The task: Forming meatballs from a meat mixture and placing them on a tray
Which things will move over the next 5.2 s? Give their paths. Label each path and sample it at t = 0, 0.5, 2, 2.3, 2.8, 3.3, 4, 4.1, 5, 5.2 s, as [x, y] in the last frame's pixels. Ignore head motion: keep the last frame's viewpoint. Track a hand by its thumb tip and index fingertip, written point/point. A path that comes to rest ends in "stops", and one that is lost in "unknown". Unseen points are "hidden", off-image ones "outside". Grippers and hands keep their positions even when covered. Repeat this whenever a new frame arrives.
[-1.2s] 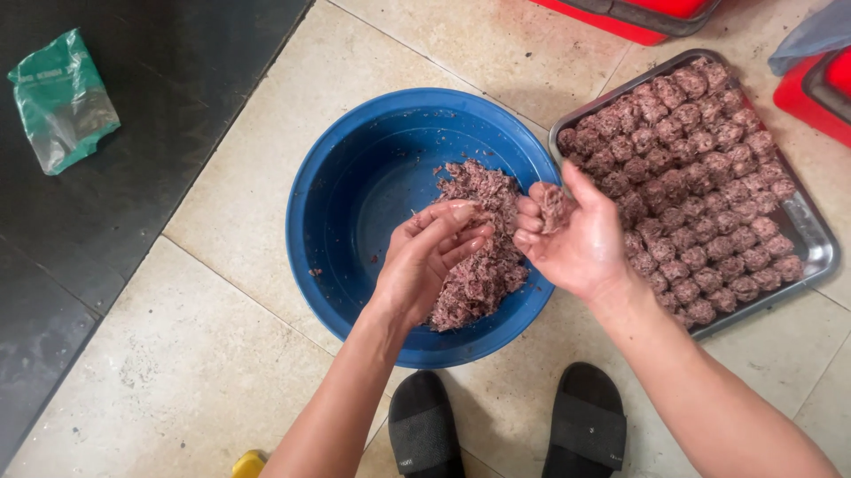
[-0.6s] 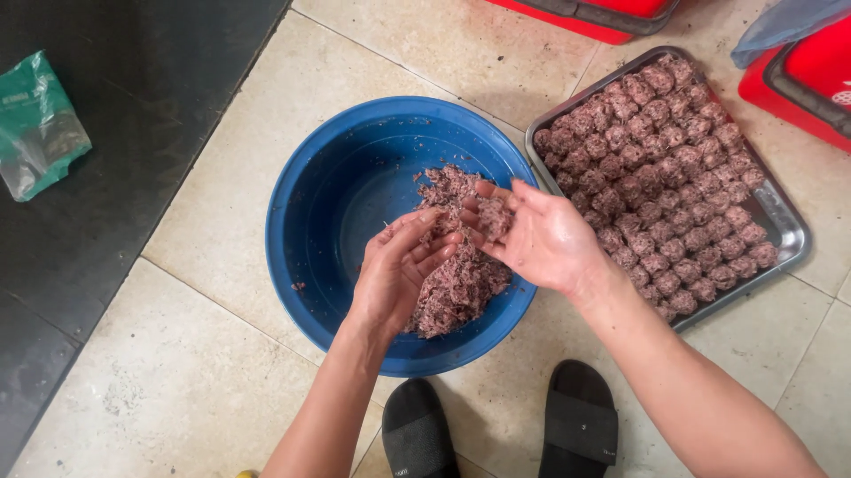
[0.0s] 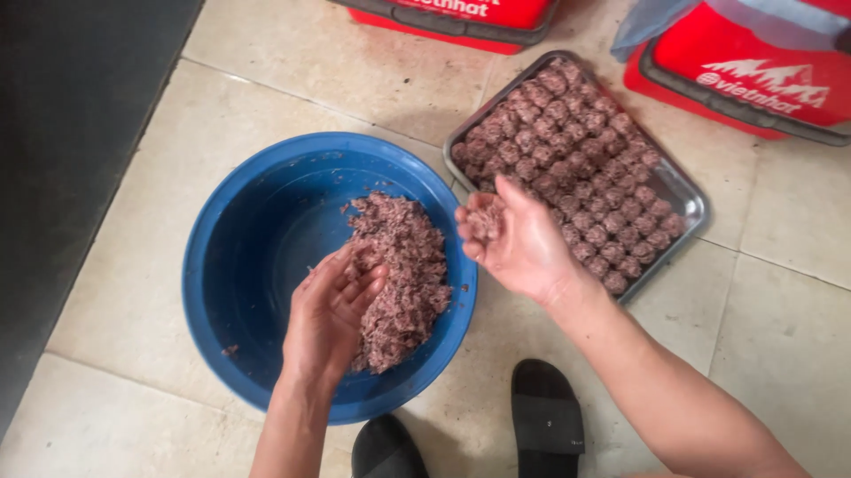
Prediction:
small raw meatball: [484, 223] hidden hidden hidden hidden hidden hidden hidden [620, 204] [620, 204]
large handful of minced meat mixture: hidden hidden [364, 343] [364, 343] [330, 320] [291, 268] [333, 303] [336, 302] [325, 300] [325, 299]
left hand: [346, 254]/[357, 251] [346, 258]/[355, 251] [298, 253]/[278, 280] [272, 278]/[281, 273] [239, 297]/[251, 291] [211, 285]/[236, 269] [299, 251]/[323, 240] [310, 255]/[329, 250] [285, 266]/[308, 255] [290, 268]/[307, 257]
right hand: [496, 176]/[472, 201] [693, 148]/[677, 168] [518, 165]/[510, 154] [403, 335]/[358, 341] [332, 349]/[335, 347] [289, 266]/[259, 251] [257, 275]/[303, 273] [266, 272]/[315, 280] [359, 211]/[369, 235] [375, 201]/[365, 235]

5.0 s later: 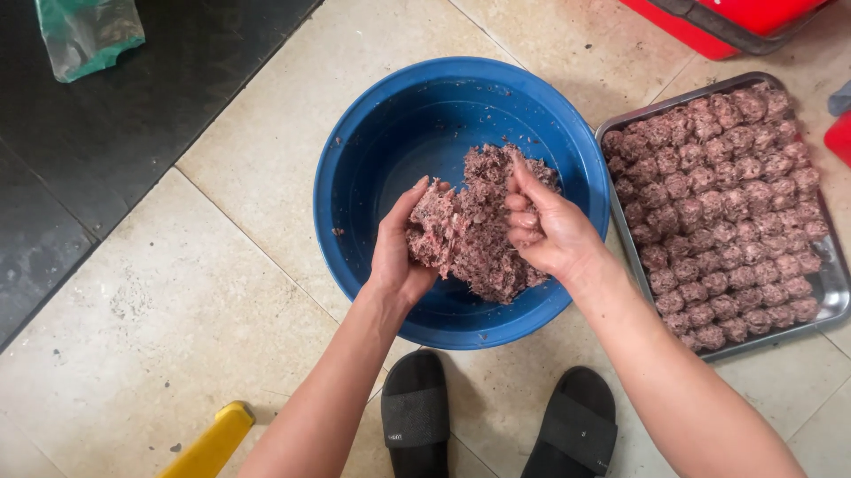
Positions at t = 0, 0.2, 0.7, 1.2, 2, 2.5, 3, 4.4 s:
large handful of minced meat mixture: [440, 230] [441, 229] [437, 228] [473, 253] [466, 254] [455, 249] [450, 247] [476, 235]
small raw meatball: [529, 216] [525, 205] [538, 230] [503, 191] [527, 206] [534, 215] [541, 229] outside
left hand: [425, 182]/[443, 182] [428, 186]/[440, 183] [427, 183]/[443, 183] [486, 195]/[499, 206] [477, 215]/[475, 208] [469, 204]/[479, 193] [461, 199]/[469, 190] [475, 192]/[498, 194]
right hand: [514, 159]/[511, 187] [535, 156]/[513, 184] [529, 168]/[546, 217] [494, 200]/[489, 159] [516, 212]/[504, 197] [519, 192]/[512, 183] [531, 179]/[529, 213] outside

